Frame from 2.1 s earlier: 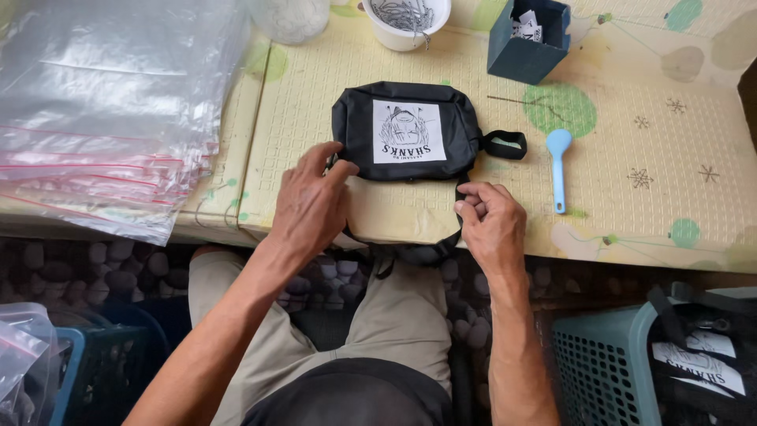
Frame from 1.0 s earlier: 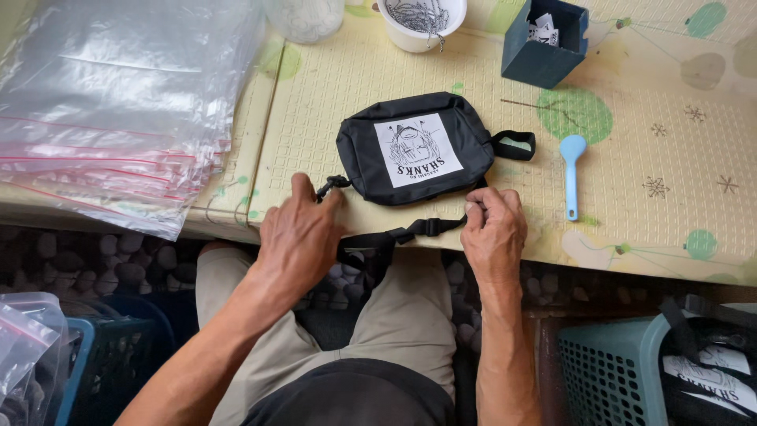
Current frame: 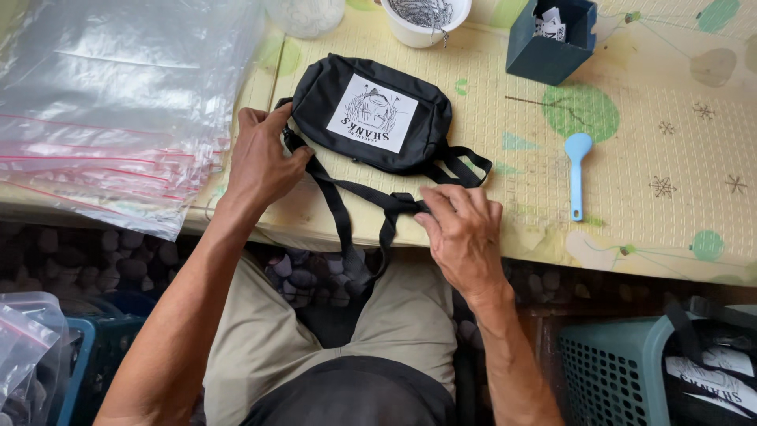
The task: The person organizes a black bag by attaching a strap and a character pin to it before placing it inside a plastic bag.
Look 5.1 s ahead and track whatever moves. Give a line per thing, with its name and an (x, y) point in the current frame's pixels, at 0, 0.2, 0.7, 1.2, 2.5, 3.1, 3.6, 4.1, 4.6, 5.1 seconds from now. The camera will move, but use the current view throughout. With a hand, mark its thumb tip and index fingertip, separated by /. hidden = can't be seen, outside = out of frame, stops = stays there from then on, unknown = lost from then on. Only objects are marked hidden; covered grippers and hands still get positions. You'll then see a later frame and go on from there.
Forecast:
black bag with white printed patch and strap: (371, 115) (366, 113) (353, 116) (359, 114) (362, 106) (348, 105) (360, 118) (373, 126) (381, 128) (383, 124)
left hand: (310, 154)/(295, 105) (305, 148)/(290, 105) (287, 136)/(283, 110) (300, 152)/(283, 108) (288, 120)/(266, 114) (247, 112)/(237, 104) (266, 147)/(249, 131) (274, 150)/(261, 138) (391, 180)/(394, 148) (428, 140)/(422, 146)
right hand: (414, 215)/(421, 194) (437, 245)/(434, 246) (505, 278)/(485, 273) (536, 231)/(513, 230) (473, 251)/(473, 250) (489, 239)/(501, 236) (489, 237)/(498, 238) (487, 238)/(496, 241) (505, 232)/(509, 220) (483, 203)/(485, 192)

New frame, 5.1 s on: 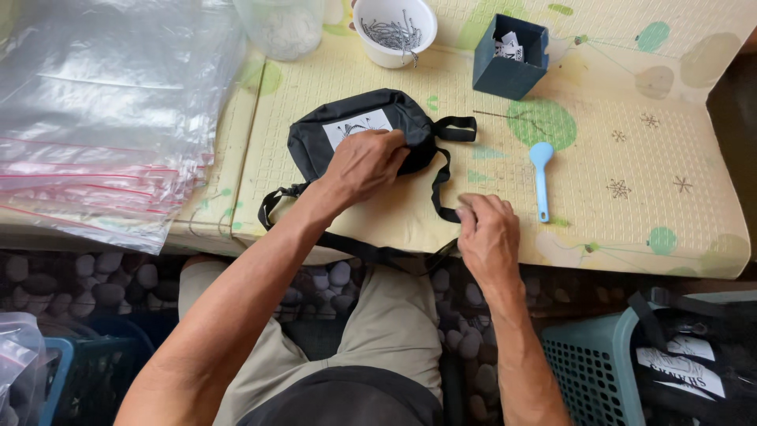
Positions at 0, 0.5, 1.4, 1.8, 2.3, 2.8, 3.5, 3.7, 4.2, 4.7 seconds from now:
black bag with white printed patch and strap: (361, 136) (360, 137) (357, 137) (360, 137) (362, 137) (359, 139) (360, 137) (364, 142) (370, 147) (371, 147)
left hand: (402, 150)/(397, 156) (401, 159)/(401, 160) (400, 160)/(400, 163) (394, 170)/(403, 162) (401, 170)/(406, 162) (408, 156)/(400, 155) (411, 164)/(405, 163) (418, 174)/(406, 172) (424, 169)/(416, 169) (434, 184)/(434, 163)
right hand: (458, 207)/(459, 197) (443, 176)/(437, 168) (455, 171)/(461, 163) (430, 169)/(435, 160) (427, 143)/(446, 138) (404, 171)/(425, 165) (423, 173)/(429, 166) (435, 169)/(454, 158) (425, 161)/(453, 134) (441, 180)/(457, 160)

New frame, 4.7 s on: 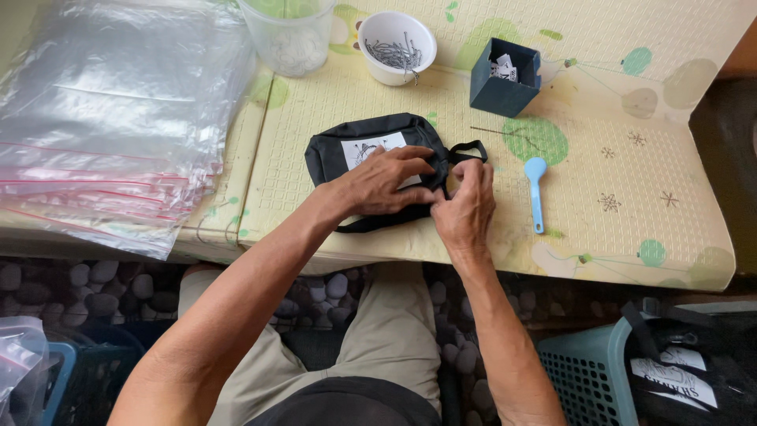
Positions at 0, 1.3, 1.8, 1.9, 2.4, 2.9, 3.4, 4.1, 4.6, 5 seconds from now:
left hand: (435, 195)/(434, 175) (420, 195)/(420, 188) (422, 202)/(421, 195) (423, 200)/(422, 195) (429, 198)/(427, 192) (424, 192)/(434, 178) (420, 197)/(432, 176) (419, 199)/(438, 176) (432, 204)/(437, 184) (431, 194)/(433, 193)
right hand: (440, 192)/(457, 173) (431, 196)/(446, 193) (448, 179)/(464, 174) (444, 178)/(460, 168) (440, 169)/(455, 158) (450, 193)/(455, 185) (446, 189)/(463, 176) (457, 179)/(461, 174) (436, 175)/(458, 161) (431, 163)/(443, 131)

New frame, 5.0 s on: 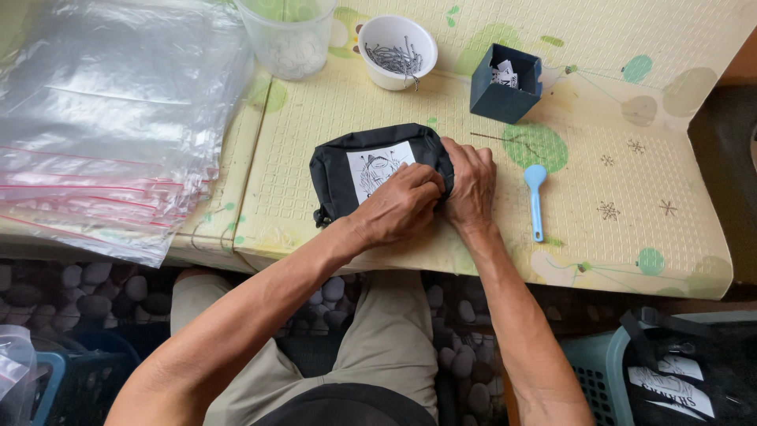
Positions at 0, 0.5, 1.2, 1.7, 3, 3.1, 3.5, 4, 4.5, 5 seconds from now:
left hand: (430, 203)/(433, 202) (429, 185)/(435, 184) (430, 205)/(448, 183) (427, 210)/(444, 187) (422, 205)/(421, 197) (422, 206)/(422, 196) (426, 210)/(420, 205) (429, 203)/(426, 202) stops
right hand: (430, 171)/(443, 139) (445, 195)/(451, 158) (454, 190)/(467, 182) (451, 211)/(456, 205) (449, 194)/(447, 191) (449, 193)/(448, 196) (456, 181)/(470, 176) (425, 211)/(428, 207) (411, 225)/(418, 230) (411, 226)/(417, 231)

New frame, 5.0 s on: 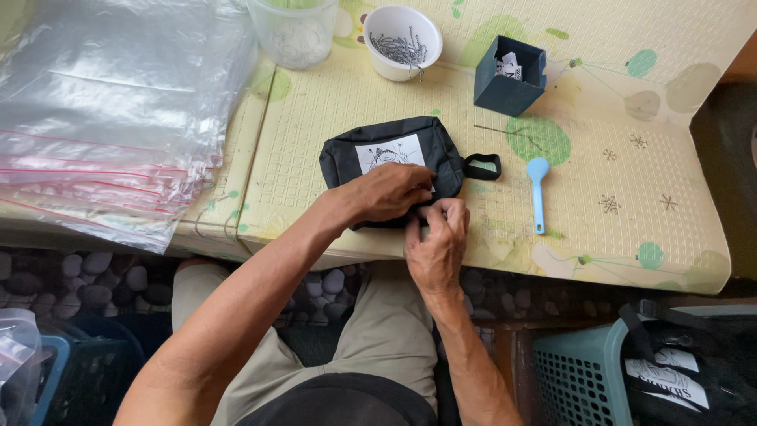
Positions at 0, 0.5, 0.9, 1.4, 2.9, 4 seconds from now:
left hand: (428, 193)/(429, 194) (395, 220)/(402, 209) (395, 222)/(401, 206) (424, 201)/(423, 199) (436, 189)/(429, 197) (423, 190)/(424, 189)
right hand: (414, 216)/(420, 221) (434, 215)/(438, 219) (452, 205)/(452, 206) (443, 203)/(452, 205) (445, 201)/(447, 204) (434, 198)/(465, 193)

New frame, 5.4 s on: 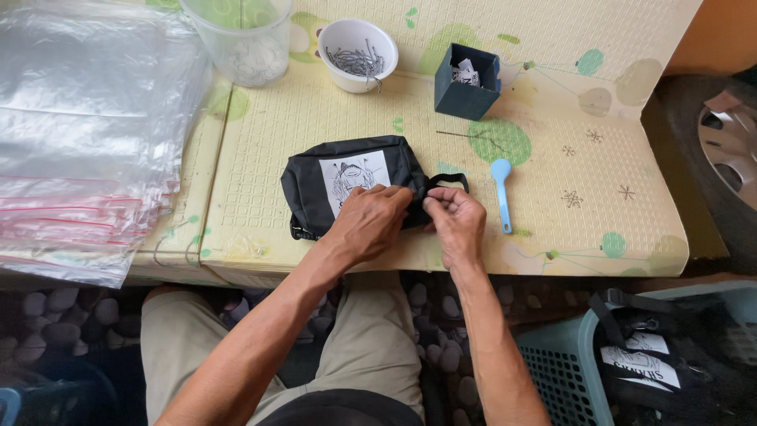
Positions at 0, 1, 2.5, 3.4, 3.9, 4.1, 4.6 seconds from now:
right hand: (427, 202)/(429, 193) (411, 211)/(419, 208) (421, 207)/(424, 206) (413, 212)/(435, 197) (427, 205)/(427, 200) (423, 210)/(417, 203) (422, 206)/(424, 207)

